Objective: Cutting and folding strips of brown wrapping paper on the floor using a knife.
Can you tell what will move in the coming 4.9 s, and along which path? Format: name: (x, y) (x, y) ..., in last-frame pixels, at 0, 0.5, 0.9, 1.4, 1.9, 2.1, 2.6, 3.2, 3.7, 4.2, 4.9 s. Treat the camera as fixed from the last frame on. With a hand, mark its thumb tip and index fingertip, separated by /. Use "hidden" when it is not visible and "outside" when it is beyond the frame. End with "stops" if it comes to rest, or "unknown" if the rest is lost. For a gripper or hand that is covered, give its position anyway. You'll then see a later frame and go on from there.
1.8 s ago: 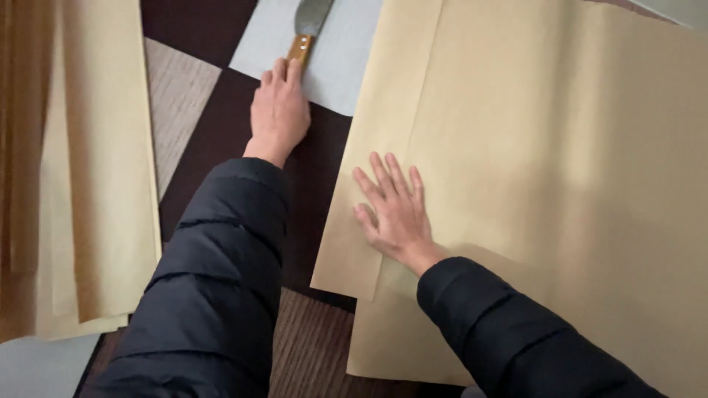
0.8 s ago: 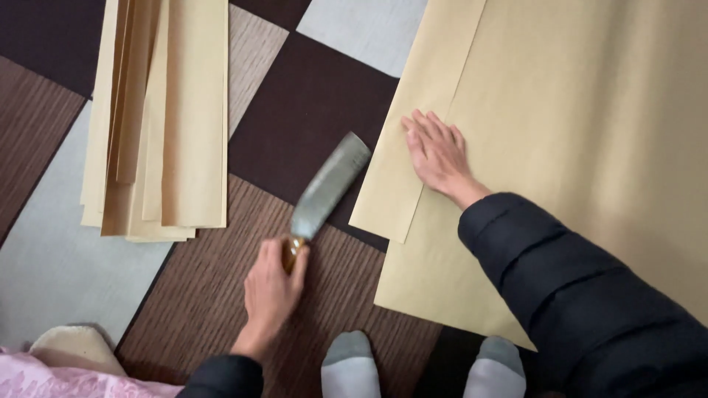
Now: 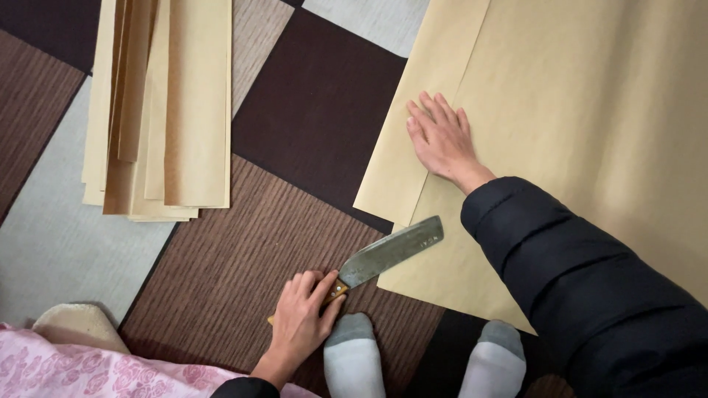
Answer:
wooden-handled knife: (363, 266) (355, 257) (353, 239) (349, 240) (343, 250) (347, 244) (348, 237) (343, 241) (347, 233) (346, 217) (353, 186)
left hand: (340, 299)/(334, 272) (342, 292)/(330, 268) (349, 272)/(334, 251) (348, 271)/(331, 252) (342, 285)/(324, 265) (347, 277)/(330, 257) (348, 268)/(332, 250) (341, 274)/(326, 255) (345, 264)/(329, 244) (343, 249)/(329, 229) (355, 218)/(340, 198)
right hand: (412, 122)/(413, 105) (410, 125)/(413, 104) (405, 132)/(416, 99) (401, 136)/(416, 99) (398, 139)/(415, 101) (398, 140)/(416, 102) (399, 141)/(416, 103) (397, 146)/(416, 104) (399, 153)/(416, 112) (399, 156)/(423, 111) (394, 159)/(424, 113)

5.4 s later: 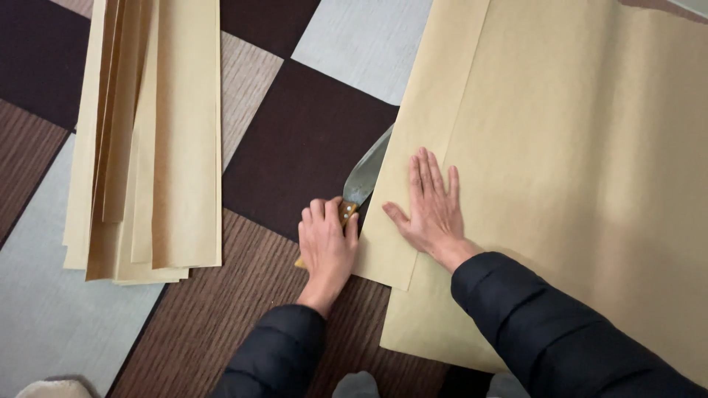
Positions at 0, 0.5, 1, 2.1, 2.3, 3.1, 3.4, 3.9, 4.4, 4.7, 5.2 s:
wooden-handled knife: (356, 188) (355, 184) (355, 184) (357, 184) (363, 169) (372, 143) (372, 129) (384, 94) (391, 71) (392, 66) (399, 32)
left hand: (357, 219)/(341, 202) (387, 247)/(384, 223) (384, 250)/(381, 224) (352, 220)/(336, 203) (357, 204)/(343, 186) (371, 181)/(356, 163) (372, 168)/(356, 150) (381, 134)/(366, 118) (386, 113)/(374, 98) (388, 109)/(374, 95) (394, 75)/(379, 61)
right hand: (385, 206)/(413, 158) (400, 201)/(413, 161) (408, 111)/(412, 77) (411, 111)/(428, 72) (410, 112)/(428, 71) (405, 115)/(424, 74) (402, 122)/(421, 80) (399, 128)/(418, 86) (398, 126)/(416, 87) (396, 127)/(415, 87) (392, 132)/(411, 87)

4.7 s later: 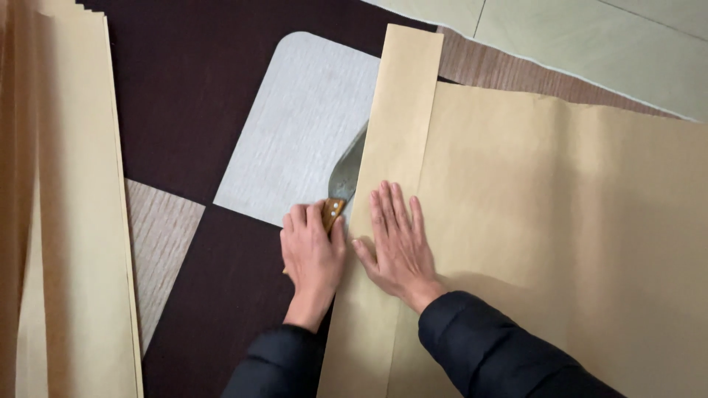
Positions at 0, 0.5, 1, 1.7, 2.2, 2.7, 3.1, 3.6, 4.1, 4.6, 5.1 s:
wooden-handled knife: (342, 182) (347, 139) (356, 93) (321, 113) (334, 138) stops
folded brown paper strip: (377, 245) (377, 245) (377, 245) (377, 245) (377, 245) (378, 257) (373, 275) (358, 347) outside outside outside
left hand: (344, 223)/(326, 207) (348, 178)/(328, 164) (354, 134)/(335, 121) (333, 165)/(300, 145) (323, 292)/(289, 270) (340, 374)/(316, 357) (332, 377)/(331, 352) outside outside outside (65, 396)/(66, 379)
right hand: (356, 242)/(374, 192) (352, 246)/(369, 193) (347, 245)/(369, 193) (368, 242)/(369, 213) (393, 233)/(405, 215) (385, 369)/(379, 320) (379, 356)/(381, 323) (389, 256)/(381, 256) (315, 216)/(315, 175) (169, 324)/(180, 280) (205, 350)/(220, 290)

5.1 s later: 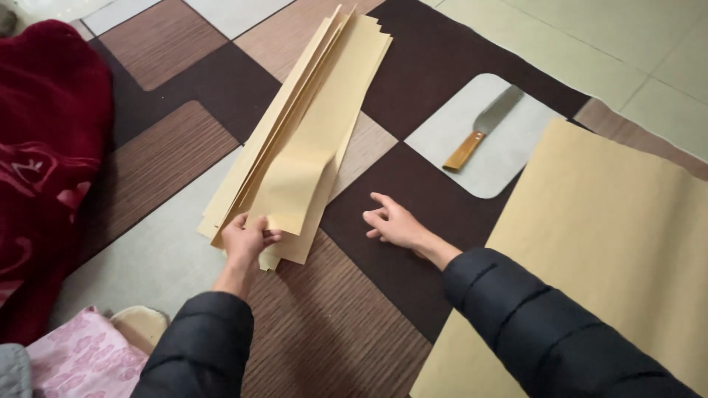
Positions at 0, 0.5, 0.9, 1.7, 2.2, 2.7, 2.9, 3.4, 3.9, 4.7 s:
folded brown paper strip: (321, 122) (330, 121) (349, 138) stops
large brown paper sheet: (603, 276) (603, 276) (603, 276) (603, 276) (603, 276) (648, 313) (657, 315) (636, 314) (625, 314) (604, 307)
left hand: (258, 219)/(254, 215) (305, 211)/(300, 183) (459, 275)/(449, 253) (460, 275)/(451, 275) (463, 292)/(450, 288) (452, 283)/(440, 286) (458, 277)/(449, 282) (417, 272)/(411, 280) (417, 276)/(409, 281) (463, 174)/(452, 146)
right hand: (366, 214)/(376, 196) (465, 234)/(474, 220) (547, 300)/(562, 273) (531, 324)/(551, 289) (534, 318)/(553, 288) (535, 322)/(554, 294) (531, 315)/(551, 287) (502, 321)/(516, 283) (501, 323)/(515, 282) (496, 319)/(511, 281)

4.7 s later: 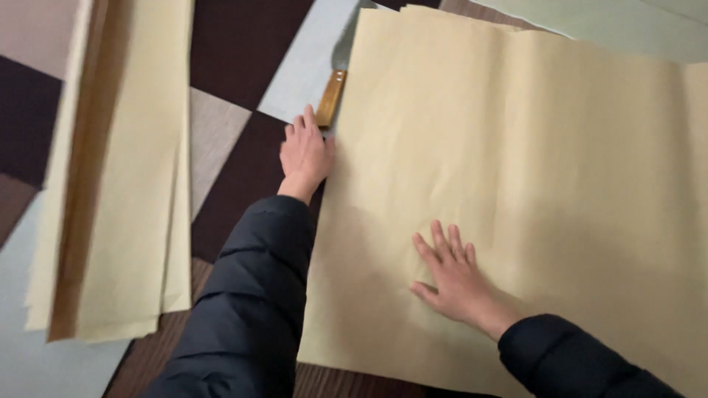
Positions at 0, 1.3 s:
left hand: (331, 139)/(307, 110) (333, 293)/(304, 264)
right hand: (415, 285)/(418, 237) (420, 306)/(422, 251)

